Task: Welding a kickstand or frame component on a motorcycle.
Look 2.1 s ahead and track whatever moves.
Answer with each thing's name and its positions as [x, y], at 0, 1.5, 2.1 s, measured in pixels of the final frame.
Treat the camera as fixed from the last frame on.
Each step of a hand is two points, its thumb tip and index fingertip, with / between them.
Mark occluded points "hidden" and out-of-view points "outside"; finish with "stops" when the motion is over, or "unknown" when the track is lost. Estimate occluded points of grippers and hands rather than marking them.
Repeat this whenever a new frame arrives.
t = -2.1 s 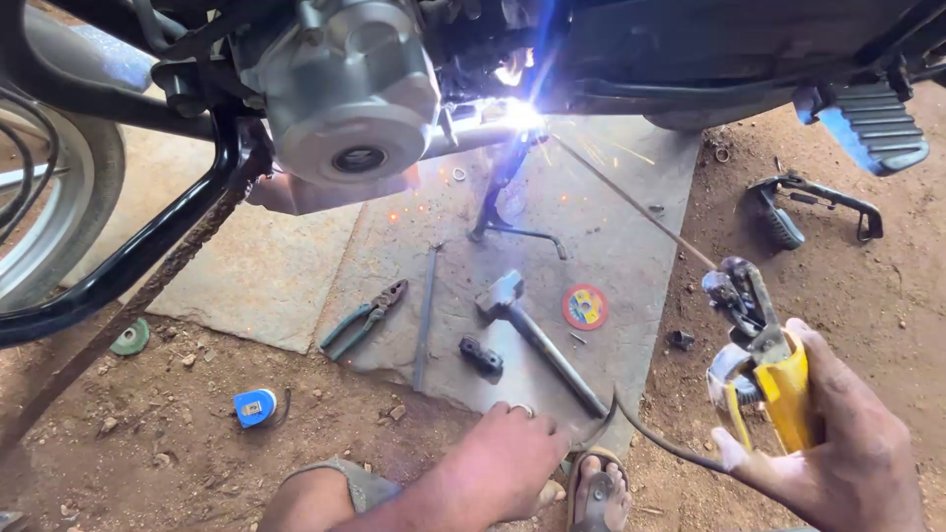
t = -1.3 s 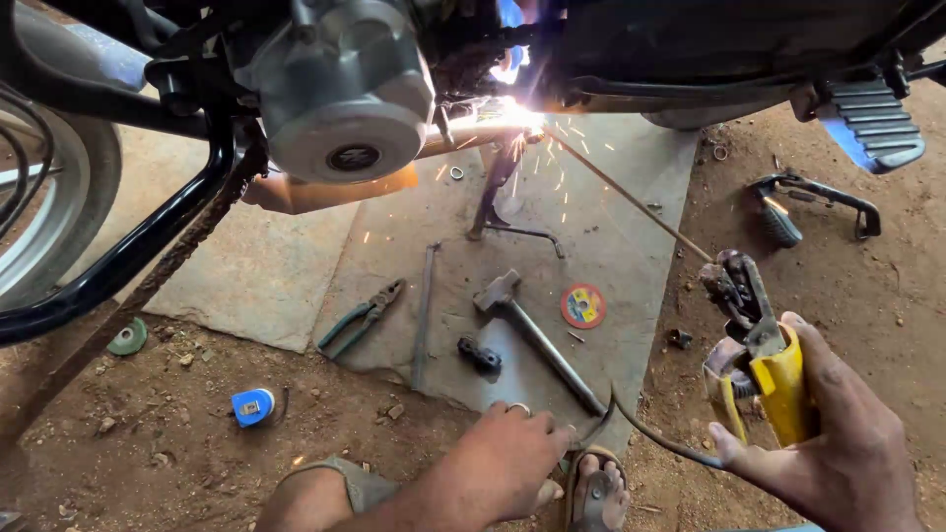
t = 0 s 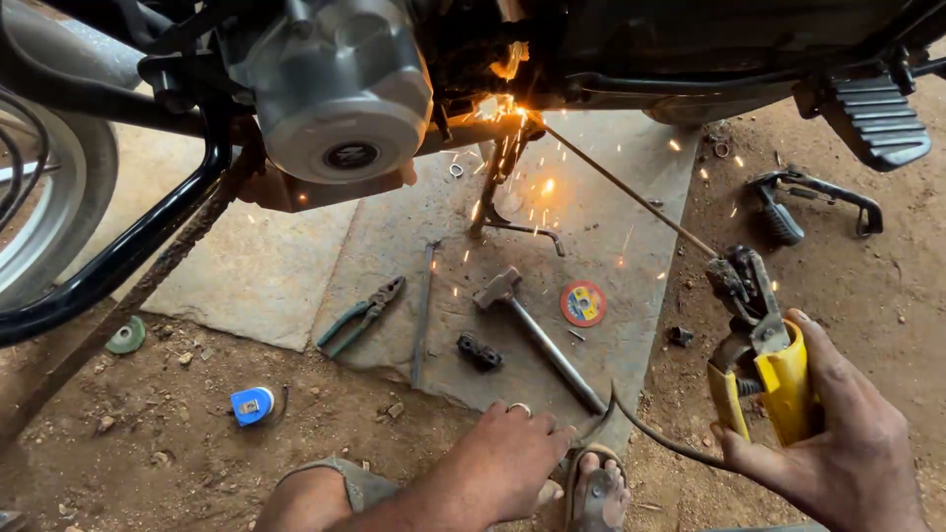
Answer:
left hand: [549, 498]/[560, 436] [546, 501]/[556, 444] [552, 507]/[549, 453]

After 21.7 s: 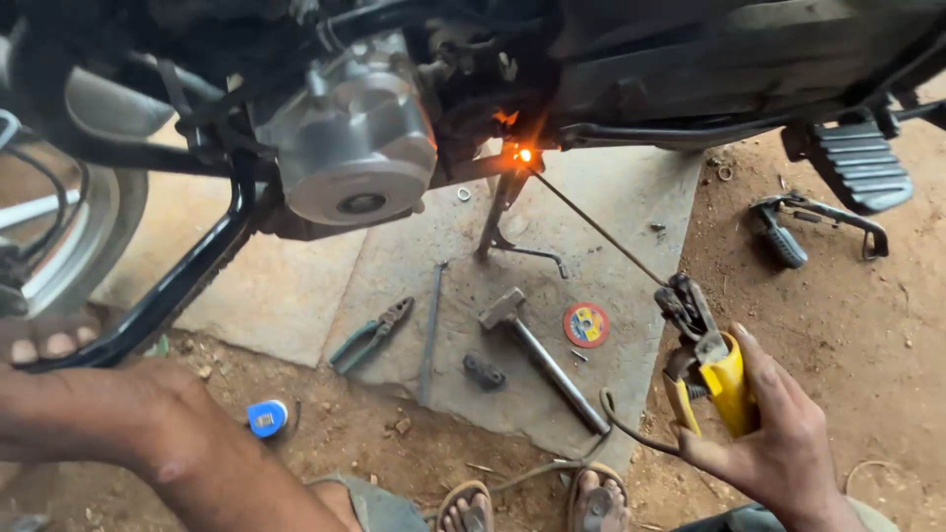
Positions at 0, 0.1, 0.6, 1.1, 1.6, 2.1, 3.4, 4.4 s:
yellow welding electrode holder with rod: [712, 356] [704, 352] [690, 345] [692, 340] [688, 336] [689, 332] [678, 327] [679, 318]
left hand: outside/[22, 362] outside/[50, 375] outside/[50, 354] outside/[52, 359] outside outside outside/[40, 331] outside/[47, 332]
right hand: [685, 427]/[741, 332] [678, 426]/[734, 329] [665, 419]/[717, 321] [666, 417]/[721, 320] [662, 409]/[714, 316] [658, 400]/[715, 309] [652, 399]/[701, 301] [653, 390]/[706, 295]

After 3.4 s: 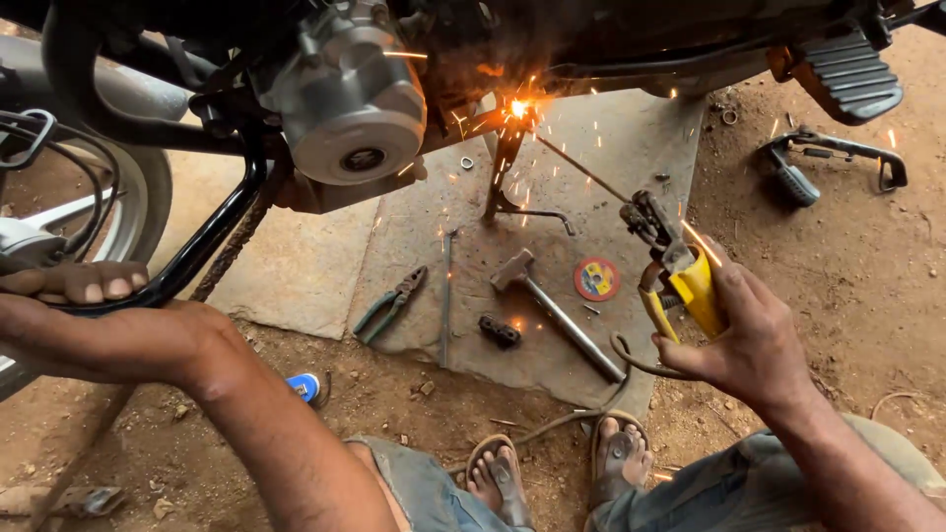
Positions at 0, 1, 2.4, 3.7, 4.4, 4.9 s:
yellow welding electrode holder with rod: [683, 266] [685, 257] [685, 257] [684, 259] [691, 265] [625, 294]
left hand: outside/[72, 296] outside/[79, 298] [9, 306]/[67, 300] [12, 308]/[64, 293] [19, 313]/[74, 296] unknown
right hand: [661, 340]/[705, 236] [661, 332]/[710, 230] [661, 334]/[710, 233] [662, 335]/[706, 235] [668, 346]/[715, 242] [671, 356]/[653, 280]

